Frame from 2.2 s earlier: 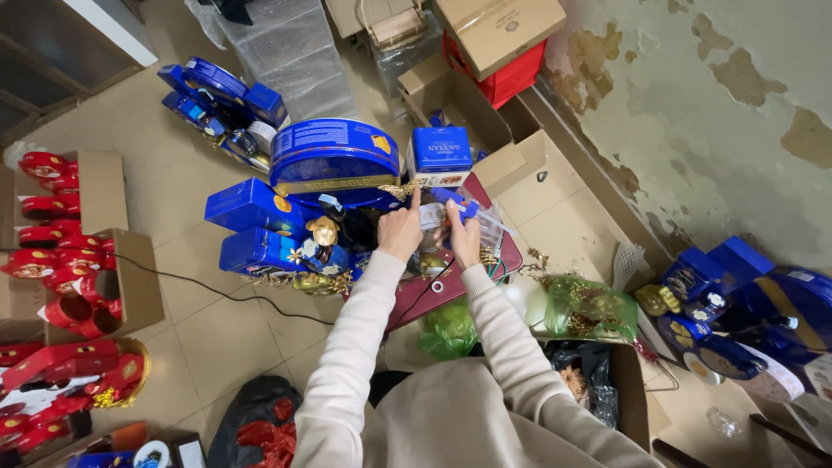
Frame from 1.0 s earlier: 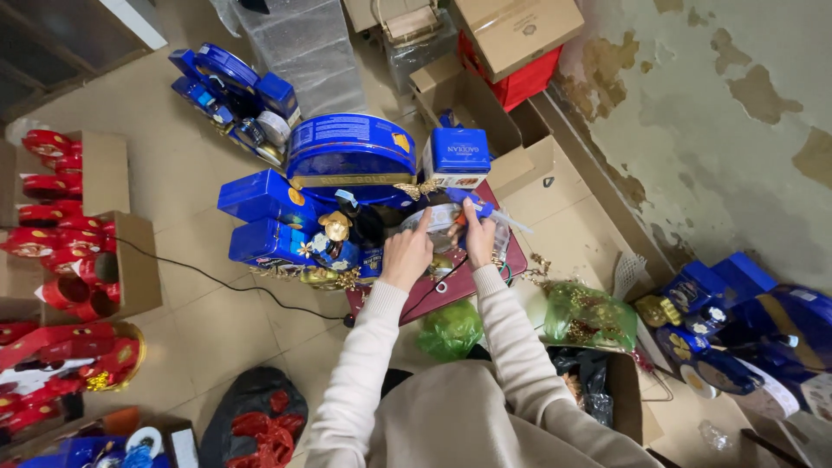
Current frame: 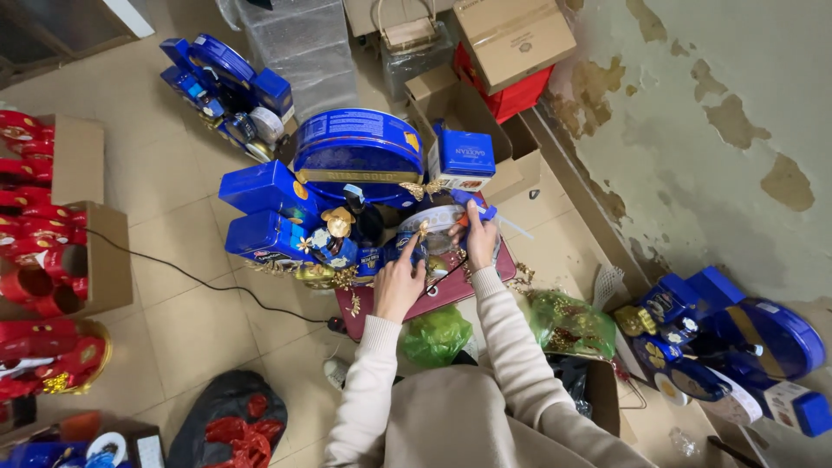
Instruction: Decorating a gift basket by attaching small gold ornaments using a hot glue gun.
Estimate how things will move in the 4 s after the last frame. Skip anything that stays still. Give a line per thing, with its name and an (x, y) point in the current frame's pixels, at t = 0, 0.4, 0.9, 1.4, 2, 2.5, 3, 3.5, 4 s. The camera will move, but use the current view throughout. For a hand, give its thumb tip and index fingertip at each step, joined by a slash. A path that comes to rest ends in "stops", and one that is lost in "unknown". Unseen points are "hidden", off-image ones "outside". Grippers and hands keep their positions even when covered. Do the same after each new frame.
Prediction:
left hand: (423, 264)/(418, 236) (427, 263)/(422, 233) (435, 250)/(431, 222) (431, 229)/(430, 202) (433, 228)/(434, 191) (431, 201)/(435, 192) (434, 196)/(438, 183) (428, 208)/(437, 190) (429, 210)/(437, 188)

